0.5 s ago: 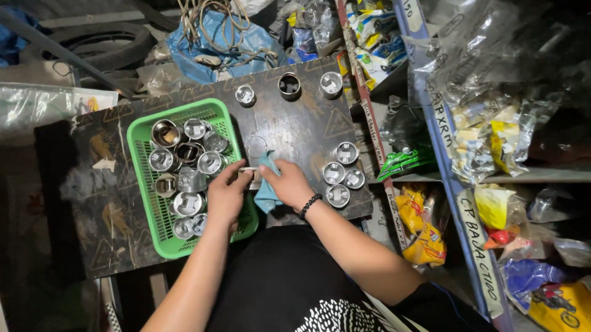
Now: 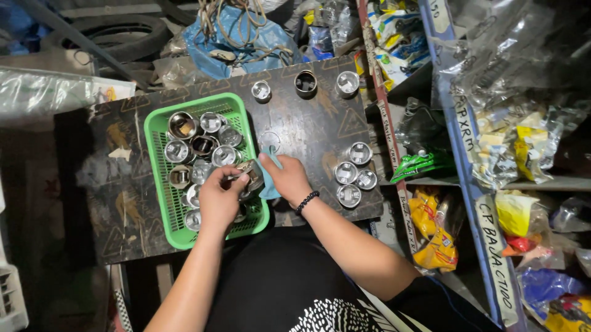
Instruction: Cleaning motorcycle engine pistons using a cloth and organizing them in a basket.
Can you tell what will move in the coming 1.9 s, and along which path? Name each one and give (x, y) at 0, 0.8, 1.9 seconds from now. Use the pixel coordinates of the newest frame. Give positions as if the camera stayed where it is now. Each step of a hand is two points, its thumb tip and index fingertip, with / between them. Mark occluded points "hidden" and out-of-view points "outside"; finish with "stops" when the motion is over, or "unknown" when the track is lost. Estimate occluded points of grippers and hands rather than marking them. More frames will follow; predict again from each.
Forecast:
light blue cloth: (269, 179) (251, 215) (249, 224)
silver engine piston: (248, 173) (224, 209) (228, 217)
left hand: (247, 181)/(239, 175) (235, 220)/(224, 217) (235, 222)/(226, 225)
right hand: (262, 158)/(266, 170) (228, 204)/(243, 207) (239, 213)/(241, 207)

